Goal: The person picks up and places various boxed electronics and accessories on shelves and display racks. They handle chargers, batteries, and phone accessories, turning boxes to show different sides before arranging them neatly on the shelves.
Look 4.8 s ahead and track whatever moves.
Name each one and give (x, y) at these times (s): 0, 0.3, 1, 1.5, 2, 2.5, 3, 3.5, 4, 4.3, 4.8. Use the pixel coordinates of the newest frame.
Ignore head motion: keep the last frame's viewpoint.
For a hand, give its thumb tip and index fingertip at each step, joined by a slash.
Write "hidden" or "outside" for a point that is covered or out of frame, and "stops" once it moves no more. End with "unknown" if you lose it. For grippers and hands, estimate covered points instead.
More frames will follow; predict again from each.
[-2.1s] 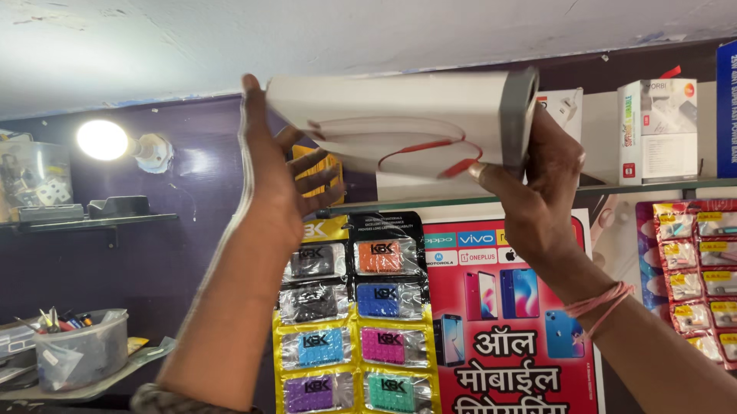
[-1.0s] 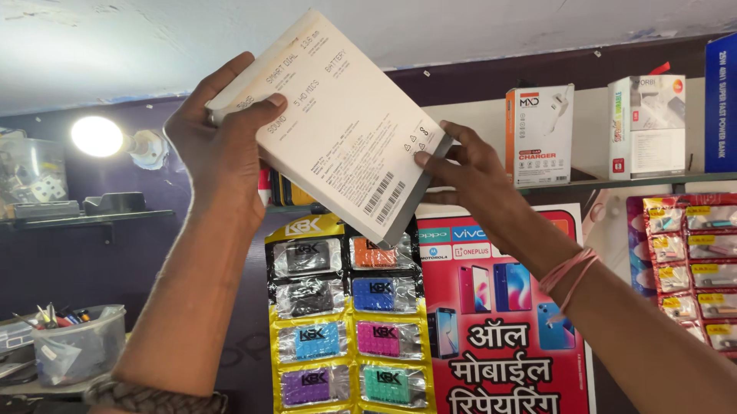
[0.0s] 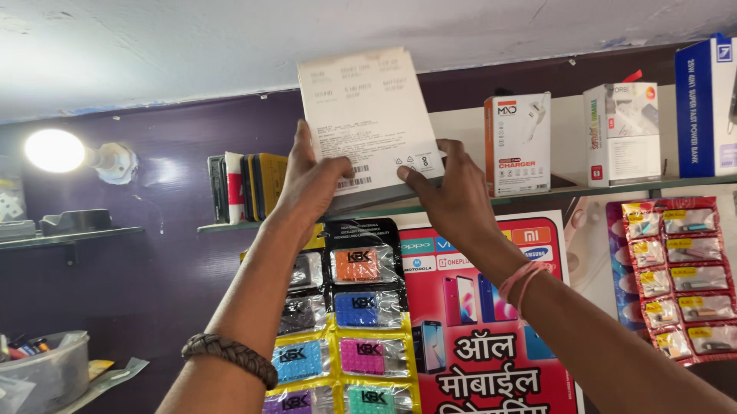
white earphone box with grey end: (368, 129) (374, 131) (377, 144) (370, 148) stops
yellow Meetoo battery tin: (273, 184) (273, 184) (273, 184) (273, 184) (273, 184) (273, 184) (269, 177) (271, 176) (273, 169) stops
yellow Meetoo battery tin: (251, 186) (251, 186) (251, 186) (251, 186) (251, 186) (251, 186) (240, 178) (238, 177) (240, 169) (242, 167) (235, 170)
red and white packet: (235, 187) (235, 187) (235, 187) (235, 187) (235, 187) (235, 187) (240, 179) (262, 182) stops
left hand: (347, 171)/(298, 121) (346, 180)/(319, 119) (363, 194)/(364, 166) (335, 175)/(343, 151) (343, 218)/(350, 152) (212, 180)/(171, 147) (231, 191)/(206, 159) (247, 206)/(195, 150) (246, 208)/(195, 166) (253, 208)/(202, 173) (248, 209)/(201, 176)
right hand: (399, 171)/(438, 146) (399, 179)/(436, 154) (390, 197)/(418, 159) (380, 201)/(410, 156) (404, 94)/(323, 123) (255, 145)/(299, 113) (237, 192)/(265, 147) (251, 186)/(273, 145) (248, 183)/(273, 147) (246, 176)/(282, 150) (251, 170)/(277, 151)

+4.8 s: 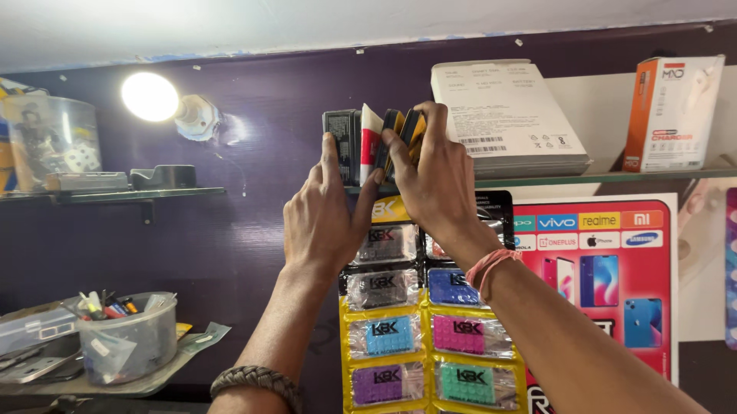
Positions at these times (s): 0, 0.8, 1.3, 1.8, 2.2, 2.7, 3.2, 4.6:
yellow Meetoo battery tin: (412, 132) (393, 134) (409, 143) (410, 139) (422, 131) (446, 124) (522, 79) (632, 116)
yellow Meetoo battery tin: (390, 129) (352, 139) (353, 158) stops
left hand: (375, 176)/(317, 135) (364, 180)/(307, 141) (364, 182)/(306, 143) (362, 182)/(309, 144) (360, 180)/(297, 131) (454, 240)/(385, 182) (495, 222)/(456, 153) (529, 192)/(534, 151)
right hand: (385, 132)/(413, 114) (364, 158)/(389, 111) (381, 152)/(410, 116) (407, 133)/(428, 94) (438, 123)/(460, 82) (496, 119)/(521, 85) (608, 96)/(594, 104) outside

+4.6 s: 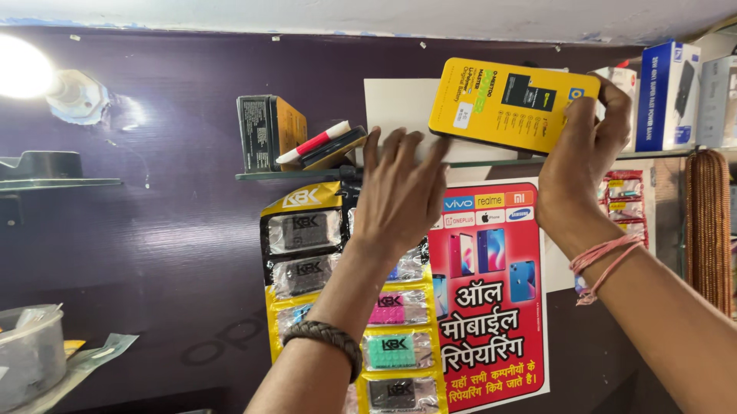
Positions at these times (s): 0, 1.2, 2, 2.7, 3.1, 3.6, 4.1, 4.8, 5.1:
yellow Meetoo battery tin: (514, 106) (509, 115) (426, 132) (400, 139) (404, 156) (452, 173) (461, 177) (454, 153) (440, 143)
left hand: (444, 166)/(447, 130) (417, 194)/(433, 161) (374, 142)/(350, 110) (386, 90)/(328, 37) (421, 150)/(376, 121) (455, 141)/(452, 107) (462, 129)/(436, 109) (472, 190)/(427, 130) (475, 161)/(411, 95)
right hand: (578, 100)/(585, 82) (565, 120)/(575, 100) (476, 110)/(465, 112) (474, 81)/(442, 131) (474, 91)/(441, 136) (472, 90)/(449, 93) (452, 103)/(434, 92) (463, 87)/(436, 72) (447, 71)/(414, 67)

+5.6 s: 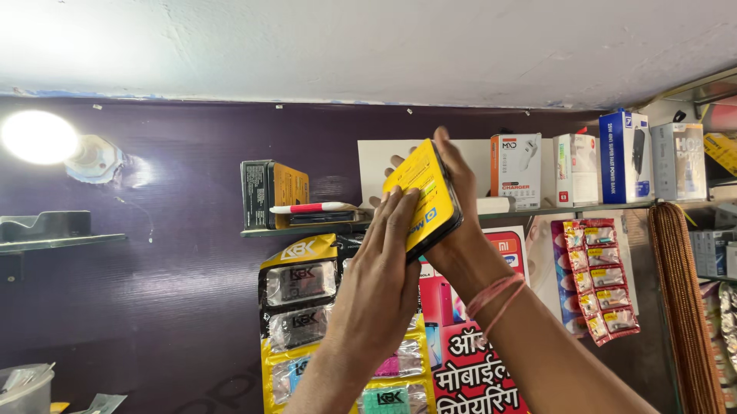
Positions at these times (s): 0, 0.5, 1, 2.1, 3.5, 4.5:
yellow Meetoo battery tin: (423, 198) (413, 170) (375, 183) (379, 196) (387, 221) (387, 221)
yellow Meetoo battery tin: (322, 217) (322, 217) hidden (364, 185) (394, 161) (440, 171)
left hand: (407, 258)/(405, 189) (383, 245)/(368, 177) (336, 235)/(343, 195) (347, 203)/(345, 184) (396, 164)/(378, 145) (438, 150)/(435, 123)
right hand: (449, 138)/(399, 153) (421, 180)/(416, 179) (385, 179)/(384, 187) (383, 183)/(397, 176) (431, 151)/(402, 177) (456, 137)/(419, 143)

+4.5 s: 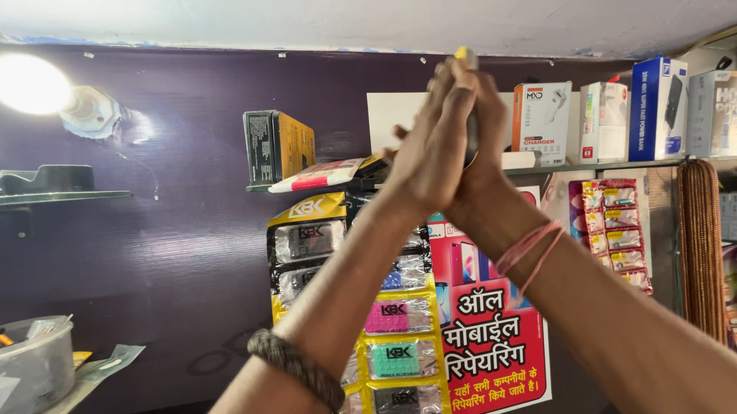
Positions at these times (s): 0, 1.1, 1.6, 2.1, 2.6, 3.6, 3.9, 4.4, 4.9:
yellow Meetoo battery tin: (469, 109) (404, 143) (410, 160) (397, 183) (419, 170) (430, 137) (434, 134) (406, 127) (405, 139)
left hand: (466, 87)/(460, 60) (393, 64)/(388, 48) (401, 101)/(392, 79) (410, 91)/(386, 117) (422, 111)/(396, 123) (424, 169)/(376, 85) (389, 136)/(370, 102) (369, 108)/(346, 100) (370, 153)/(360, 133)
right hand: (486, 73)/(441, 85) (393, 125)/(366, 123) (401, 163)/(384, 141) (397, 184)/(392, 179) (402, 161)/(406, 159) (496, 110)/(480, 134) (482, 121)/(474, 127) (423, 156)/(436, 114) (389, 148)/(420, 132)

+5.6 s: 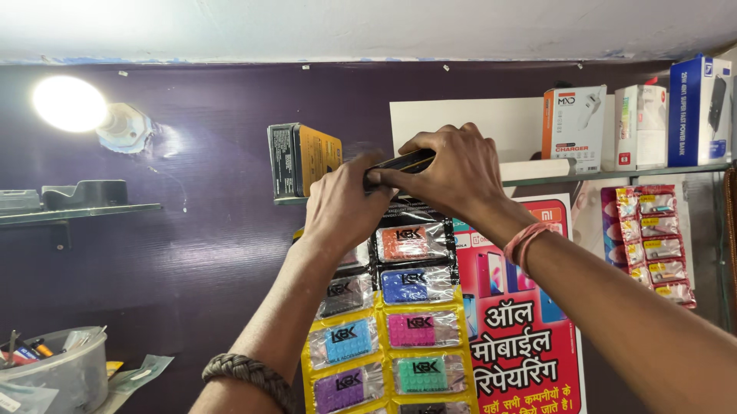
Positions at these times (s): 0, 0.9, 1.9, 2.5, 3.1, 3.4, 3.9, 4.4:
yellow Meetoo battery tin: (403, 164) (369, 167) (386, 151) (393, 146) (361, 154) (361, 154) (361, 154) hidden
yellow Meetoo battery tin: (319, 158) (315, 156) (323, 151) (339, 131) (413, 133) (451, 107) (458, 167) (426, 339)
left hand: (387, 186)/(373, 148) (318, 161)/(296, 148) (320, 160)/(294, 151) (334, 140)/(318, 128) (402, 172)/(421, 135) (428, 176)/(455, 105) (464, 254)/(438, 155) (420, 347)/(409, 329)
right hand: (378, 182)/(413, 167) (374, 169)/(390, 168) (371, 170)/(388, 169) (377, 168)/(389, 165) (442, 102)/(416, 112) (487, 62)/(447, 76) (474, 110)/(447, 110) (452, 324)/(429, 306)

